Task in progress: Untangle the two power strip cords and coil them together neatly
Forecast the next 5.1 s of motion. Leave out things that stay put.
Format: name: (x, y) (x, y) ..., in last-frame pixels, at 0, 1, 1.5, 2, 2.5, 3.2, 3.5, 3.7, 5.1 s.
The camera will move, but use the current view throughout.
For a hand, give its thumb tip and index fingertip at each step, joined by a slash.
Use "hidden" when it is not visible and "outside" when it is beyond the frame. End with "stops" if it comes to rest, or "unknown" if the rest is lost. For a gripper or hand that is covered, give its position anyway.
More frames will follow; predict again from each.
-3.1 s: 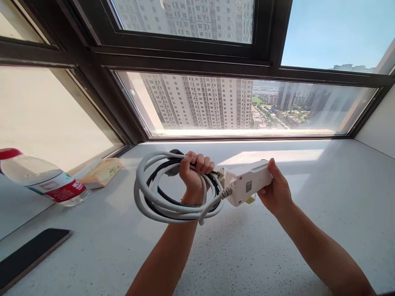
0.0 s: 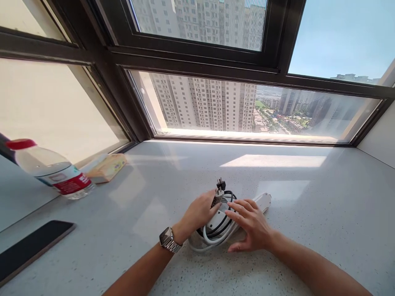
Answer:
cream and yellow power strip: (223, 222) (223, 222) (223, 222) (223, 222) (223, 222) (235, 199) (237, 199) (237, 196) (234, 200)
coiled grey and black cords: (214, 220) (213, 218) (213, 219) (212, 218) (213, 219) (231, 192) (230, 194) (230, 193) (228, 198)
left hand: (219, 202)/(221, 191) (208, 195)/(205, 185) (211, 192)/(207, 186) (211, 202)/(208, 195) (210, 200)/(211, 194) (216, 190)/(226, 180) (223, 186)/(222, 176) (217, 181)/(218, 175) (228, 195)/(224, 198)
right hand: (226, 255)/(222, 212) (224, 208)/(231, 203) (226, 205)/(229, 200) (224, 199)/(225, 195) (224, 205)/(225, 195) (238, 164)/(238, 172) (241, 159)/(238, 171) (237, 164)/(239, 175) (233, 165)/(233, 180)

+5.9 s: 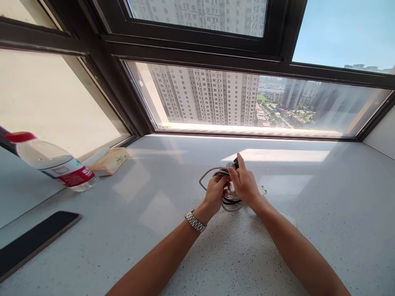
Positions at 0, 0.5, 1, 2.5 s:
white power strip with blue sockets: (256, 206) (256, 206) (256, 206) (251, 195)
cream and yellow power strip: (231, 196) (235, 194) (233, 192) (218, 171)
coiled grey and black cords: (223, 187) (225, 188) (227, 193) (206, 179)
left hand: (231, 175)/(229, 181) (231, 171)/(235, 176) (245, 199)/(241, 167) (258, 214)/(256, 185)
right hand: (228, 168)/(233, 156) (229, 165)/(234, 178) (234, 167)/(238, 180) (248, 196)/(248, 195)

